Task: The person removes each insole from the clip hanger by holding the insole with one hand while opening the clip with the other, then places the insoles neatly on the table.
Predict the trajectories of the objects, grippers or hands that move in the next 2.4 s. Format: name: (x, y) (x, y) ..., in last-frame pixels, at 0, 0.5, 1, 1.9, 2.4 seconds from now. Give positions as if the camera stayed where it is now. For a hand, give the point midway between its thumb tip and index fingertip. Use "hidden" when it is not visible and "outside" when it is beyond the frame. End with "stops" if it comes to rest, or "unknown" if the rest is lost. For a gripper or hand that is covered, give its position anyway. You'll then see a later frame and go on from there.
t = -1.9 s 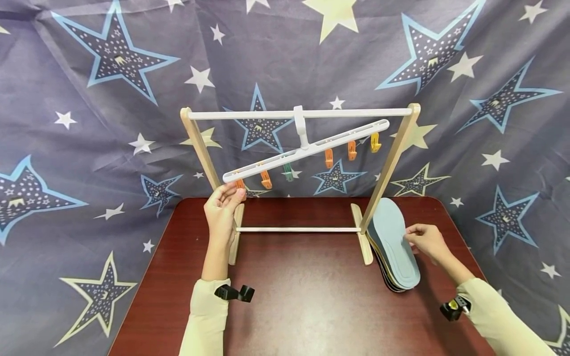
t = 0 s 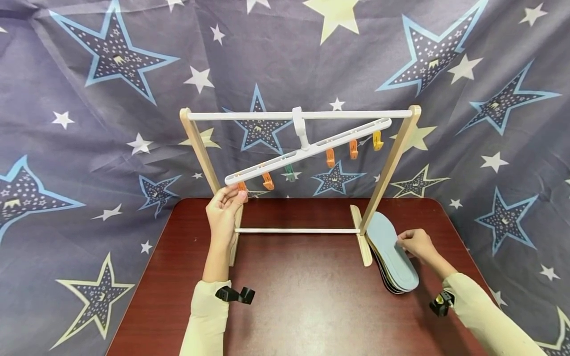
left hand: (237, 189) (236, 189) (232, 186) (229, 184) (227, 182)

